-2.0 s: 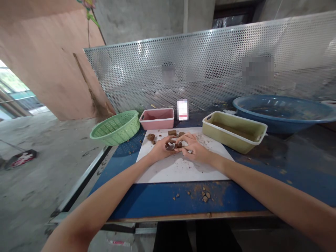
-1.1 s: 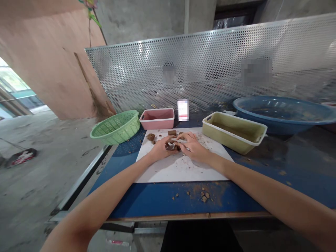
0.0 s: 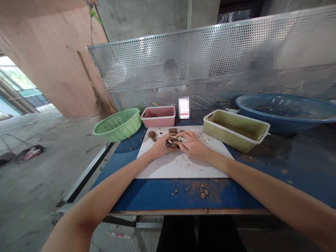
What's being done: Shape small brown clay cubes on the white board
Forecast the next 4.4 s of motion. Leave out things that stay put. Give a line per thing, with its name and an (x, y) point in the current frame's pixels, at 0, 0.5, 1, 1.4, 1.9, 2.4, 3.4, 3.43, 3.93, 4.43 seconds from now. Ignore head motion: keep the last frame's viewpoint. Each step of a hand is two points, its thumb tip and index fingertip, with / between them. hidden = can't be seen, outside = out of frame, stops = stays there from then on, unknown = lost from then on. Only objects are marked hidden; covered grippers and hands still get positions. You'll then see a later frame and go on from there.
brown clay piece: (172, 144) (172, 144) (172, 144) (172, 144) (172, 144) (172, 144) (177, 144) stops
right hand: (179, 145)/(173, 147) (180, 143)/(173, 145) (181, 145)/(174, 147) (181, 144)/(176, 147) (182, 141)/(176, 146) (181, 142)/(174, 145) (184, 138)/(183, 140) stops

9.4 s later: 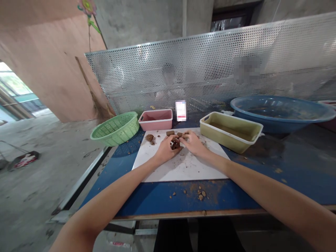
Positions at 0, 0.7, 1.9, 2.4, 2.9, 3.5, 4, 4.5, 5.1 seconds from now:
left hand: (180, 148)/(179, 138) (181, 148)/(179, 138) (181, 148)/(179, 138) (181, 148)/(179, 138) (182, 152)/(179, 138) (177, 154)/(176, 137) stops
right hand: (179, 139)/(179, 142) (179, 140)/(179, 143) (180, 140)/(181, 144) (181, 141)/(182, 144) (181, 140)/(182, 141) (179, 146)/(179, 142) stops

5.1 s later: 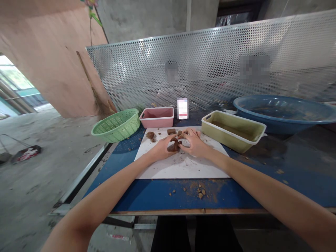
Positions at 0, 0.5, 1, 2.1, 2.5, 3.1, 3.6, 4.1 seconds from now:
right hand: (180, 145)/(177, 140) (180, 144)/(177, 140) (180, 145)/(177, 138) (179, 146)/(178, 138) (181, 146)/(178, 141) (180, 146)/(176, 140) (178, 146)/(176, 140) (184, 145)/(178, 127)

